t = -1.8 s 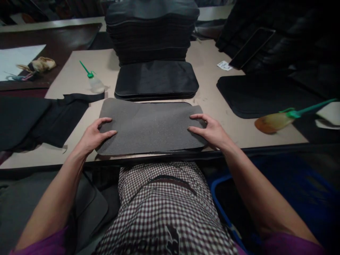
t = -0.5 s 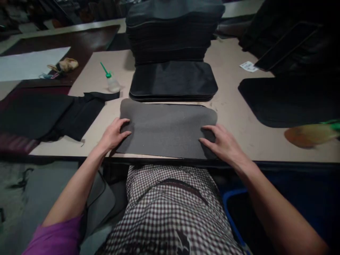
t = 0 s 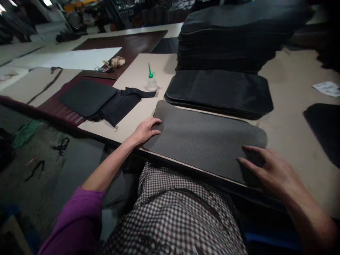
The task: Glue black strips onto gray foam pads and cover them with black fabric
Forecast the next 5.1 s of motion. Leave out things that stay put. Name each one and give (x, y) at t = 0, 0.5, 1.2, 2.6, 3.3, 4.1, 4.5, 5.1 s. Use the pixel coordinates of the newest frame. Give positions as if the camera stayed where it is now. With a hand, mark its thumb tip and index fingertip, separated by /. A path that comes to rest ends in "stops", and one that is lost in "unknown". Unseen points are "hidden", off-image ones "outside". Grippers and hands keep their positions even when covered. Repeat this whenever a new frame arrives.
left hand: (160, 132)/(161, 123) (160, 130)/(160, 122) (163, 130)/(166, 118) (207, 113)/(203, 115) (202, 103)/(203, 96) (191, 123)/(192, 110) (191, 137)/(196, 122) (191, 135)/(196, 122)
right hand: (241, 157)/(245, 149) (241, 157)/(245, 149) (247, 158)/(242, 143) (251, 172)/(236, 150) (251, 173)/(236, 150) (252, 171)/(236, 150) (247, 167)/(238, 152) (271, 189)/(270, 182)

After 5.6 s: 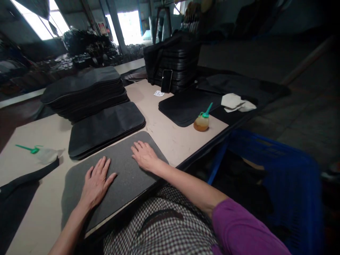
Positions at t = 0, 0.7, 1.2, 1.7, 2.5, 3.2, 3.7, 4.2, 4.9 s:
amber glue bottle with green nozzle: (201, 123) (201, 123) (201, 123) (201, 123) (201, 123) (201, 123) (176, 133) (149, 145) (148, 148)
left hand: (113, 175)/(110, 160) (111, 175)/(110, 162) (112, 174)/(111, 160) (114, 174)/(111, 161) (113, 173)/(107, 161) (112, 175)/(109, 162) (117, 179)/(106, 165) (65, 187)/(60, 176) (86, 183)/(80, 172)
right hand: (132, 156)/(132, 149) (106, 177)/(104, 163) (133, 150)/(138, 139) (142, 153)/(145, 140) (154, 201)/(152, 175) (195, 140)/(195, 136) unknown

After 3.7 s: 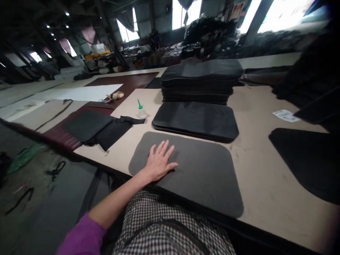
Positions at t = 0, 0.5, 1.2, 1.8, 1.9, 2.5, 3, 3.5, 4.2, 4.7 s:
amber glue bottle with green nozzle: (297, 192) (226, 166) (220, 166) (184, 154) (174, 150) (155, 159) (154, 156) (160, 138) (193, 137) (238, 147)
left hand: (177, 165)/(174, 148) (146, 140)/(146, 131) (155, 147)/(154, 137) (170, 174)/(170, 158) (172, 177)/(172, 160) (171, 173)/(173, 160) (170, 173)/(173, 161) (172, 175)/(173, 158) (175, 176)/(175, 161) (175, 176)/(177, 161)

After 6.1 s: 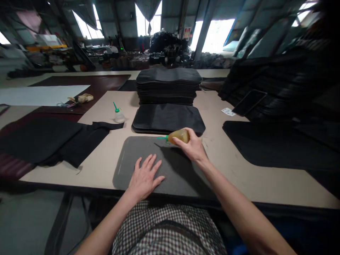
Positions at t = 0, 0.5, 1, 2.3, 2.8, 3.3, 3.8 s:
amber glue bottle with green nozzle: (179, 137) (158, 133) (224, 145) (255, 200) (137, 175) (160, 177) (224, 190)
left hand: (163, 177)/(162, 162) (163, 177)/(161, 161) (163, 178)/(162, 163) (152, 168)/(153, 154) (127, 169)/(130, 165) (128, 169)/(130, 165) (126, 168)/(127, 162)
right hand: (175, 138)/(181, 132) (153, 136)/(157, 128) (221, 145)/(228, 140) (257, 198)/(248, 189) (129, 185)/(134, 168) (153, 185)/(155, 169) (223, 195)/(224, 178)

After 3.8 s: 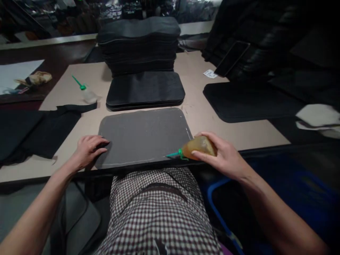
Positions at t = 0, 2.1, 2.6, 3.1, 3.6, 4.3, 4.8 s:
amber glue bottle with green nozzle: (198, 148) hidden hidden (252, 122) stops
black fabric strip: (69, 109) (63, 94) (163, 143) (176, 165) (168, 155) (166, 135) (166, 133)
left hand: (106, 149)/(107, 142) (57, 83)/(62, 87) (160, 148)/(157, 149) (169, 157)/(168, 155) (158, 119)/(155, 127) (161, 108)/(156, 111) (161, 110)/(163, 111)

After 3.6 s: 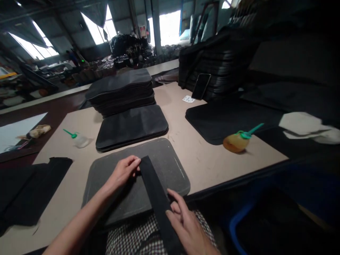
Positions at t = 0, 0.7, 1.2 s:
black fabric strip: (158, 200) (155, 173) (155, 170)
left hand: (142, 160)/(140, 167) (147, 143)/(144, 146) (147, 145)/(149, 145)
right hand: (168, 211)/(165, 193) (165, 187)/(163, 185) (163, 192)/(163, 189)

